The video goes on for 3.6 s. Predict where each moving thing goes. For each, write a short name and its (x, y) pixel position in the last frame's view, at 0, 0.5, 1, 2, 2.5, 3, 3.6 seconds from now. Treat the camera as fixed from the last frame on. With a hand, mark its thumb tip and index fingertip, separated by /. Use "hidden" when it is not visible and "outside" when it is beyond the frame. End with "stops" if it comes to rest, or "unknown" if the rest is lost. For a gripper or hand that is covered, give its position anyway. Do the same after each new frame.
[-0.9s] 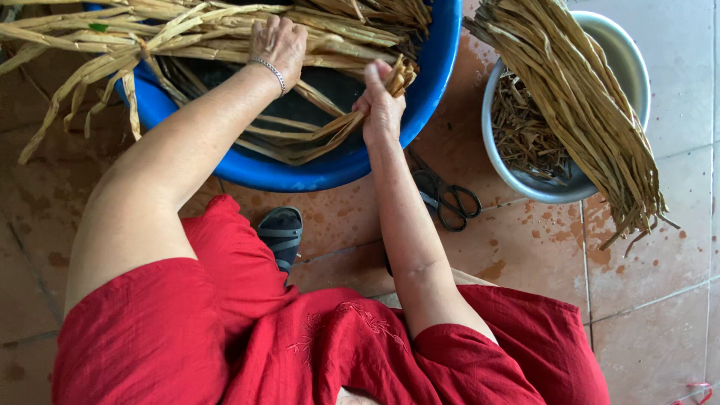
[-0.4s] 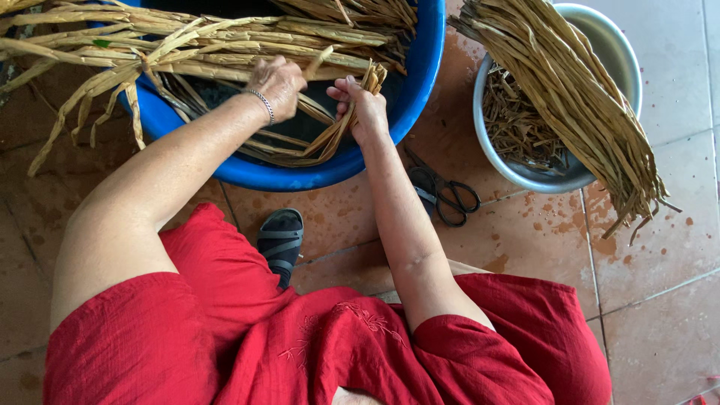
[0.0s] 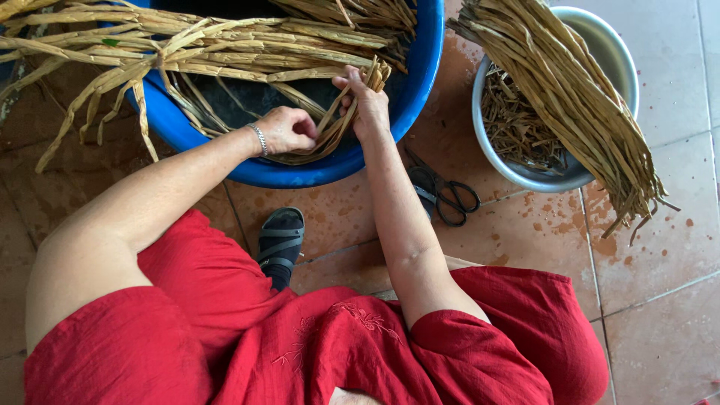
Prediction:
small bunch of dried stalks: (335, 133) (332, 129) (324, 116) (410, 75) (406, 74) (328, 111) (336, 111)
left hand: (311, 145)/(310, 136) (331, 91)/(333, 89) (334, 76)/(336, 96) (340, 108)/(335, 126) (304, 128)/(299, 143) (281, 152)/(284, 105) (331, 98)/(315, 42)
right hand: (348, 67)/(341, 66) (336, 70)/(332, 70) (364, 49)/(353, 56) outside/(481, 4) (536, 3)/(514, 6) (319, 91)/(315, 81) (316, 82)/(317, 79)

